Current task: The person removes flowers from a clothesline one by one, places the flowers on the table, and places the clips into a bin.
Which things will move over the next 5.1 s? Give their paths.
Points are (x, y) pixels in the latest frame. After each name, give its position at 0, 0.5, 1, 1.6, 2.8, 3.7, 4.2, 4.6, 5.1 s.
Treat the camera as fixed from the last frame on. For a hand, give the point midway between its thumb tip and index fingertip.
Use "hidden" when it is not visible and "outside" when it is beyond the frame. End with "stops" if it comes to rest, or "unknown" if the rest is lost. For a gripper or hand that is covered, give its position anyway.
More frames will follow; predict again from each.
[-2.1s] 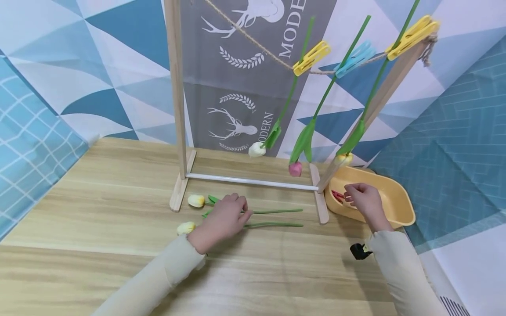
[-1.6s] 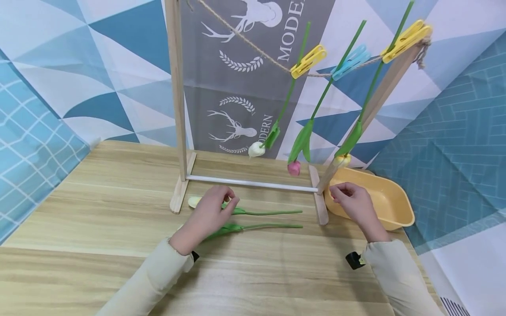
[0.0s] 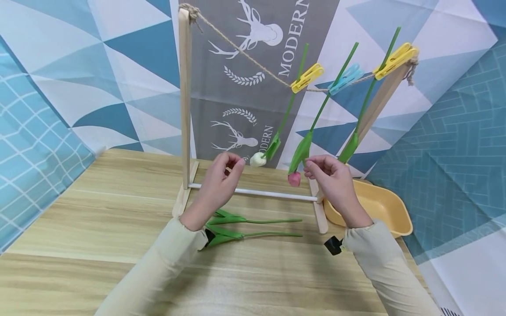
white tulip: (282, 126) (282, 126) (282, 126) (282, 126) (290, 108) (296, 102) (297, 102) (293, 102) (264, 120)
yellow clothespin: (308, 78) (308, 78) (308, 78) (308, 78) (307, 76) (308, 82) (310, 83) (310, 85) (324, 79)
left hand: (238, 163) (249, 152) (259, 133) (271, 113) (295, 100) (297, 97) (297, 98) (294, 101) (277, 113)
right hand: (303, 162) (306, 146) (310, 122) (319, 82) (311, 65) (310, 70) (314, 74) (317, 77) (335, 71)

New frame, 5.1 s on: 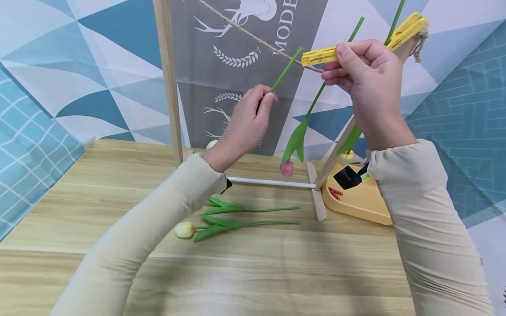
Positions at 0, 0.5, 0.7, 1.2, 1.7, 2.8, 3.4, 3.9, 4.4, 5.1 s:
white tulip: (257, 104) (238, 130) (229, 147) (218, 179) (215, 198) (210, 236) (214, 242) (216, 245) stops
yellow clothespin: (322, 56) (324, 77) (325, 89) (325, 120) (328, 146) (341, 165) (349, 169) (352, 174) (350, 176) (347, 177)
left hand: (271, 97) (259, 122) (256, 138) (251, 173) (245, 198) (238, 236) (242, 247) (245, 250) (245, 252) (245, 255)
right hand: (334, 47) (334, 69) (332, 83) (332, 117) (333, 143) (347, 160) (355, 168) (356, 174) (354, 177) (351, 176)

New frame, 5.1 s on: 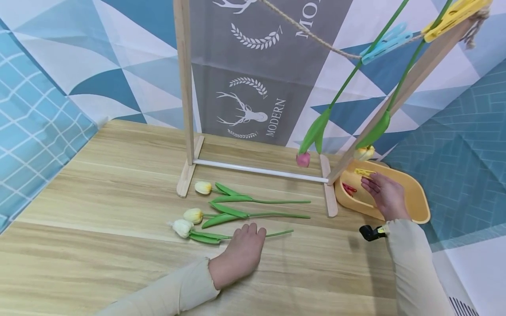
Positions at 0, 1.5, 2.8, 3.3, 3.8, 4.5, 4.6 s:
yellow clothespin: (365, 174) (348, 179) stops
left hand: (252, 246) (253, 246) (253, 240) (250, 228) (248, 220) (247, 194) (248, 188)
right hand: (369, 173) (350, 179) (351, 183) (355, 181) (355, 179) (346, 176) (345, 174)

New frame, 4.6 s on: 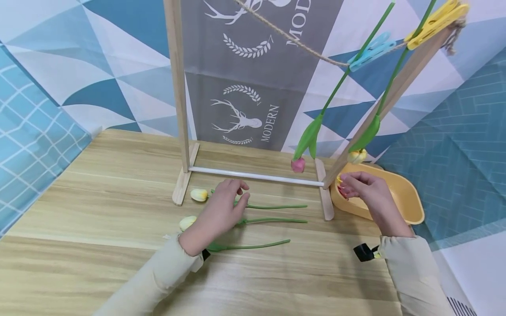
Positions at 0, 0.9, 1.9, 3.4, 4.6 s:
pink tulip: (329, 102) (329, 102) (329, 102) (330, 97) (333, 91)
left hand: (243, 195) (264, 157) (304, 110) (337, 80) (346, 72)
right hand: (339, 178) (345, 147) (367, 102) (402, 43) (379, 41)

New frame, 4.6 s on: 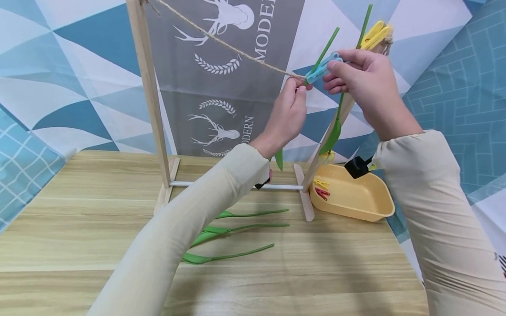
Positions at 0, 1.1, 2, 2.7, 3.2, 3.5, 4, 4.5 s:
pink tulip: (299, 101) (300, 98) (270, 122) (233, 169) (220, 183) (216, 192) (211, 204) (203, 219)
blue clothespin: (323, 68) (326, 70) (353, 69) (351, 110) (346, 136) (344, 147) (345, 159) (346, 167)
left hand: (304, 83) (310, 86) (283, 117) (260, 164) (252, 181) (248, 193) (241, 212) (233, 228)
right hand: (327, 57) (337, 58) (367, 62) (360, 105) (354, 133) (353, 144) (352, 157) (353, 166)

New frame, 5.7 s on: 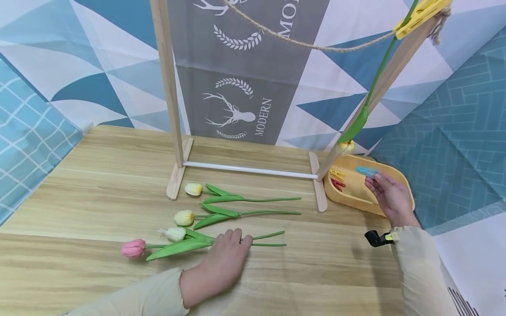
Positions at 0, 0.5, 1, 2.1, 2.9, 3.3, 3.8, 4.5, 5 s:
blue clothespin: (367, 172) (365, 176) (362, 176) (350, 182) (346, 183) stops
left hand: (236, 253) (239, 262) (239, 265) (240, 261) (237, 260) (243, 257) (244, 238) (249, 197) (275, 171)
right hand: (372, 174) (372, 176) (370, 176) (353, 184) (349, 186) (352, 183) (354, 177) (356, 165) (375, 141)

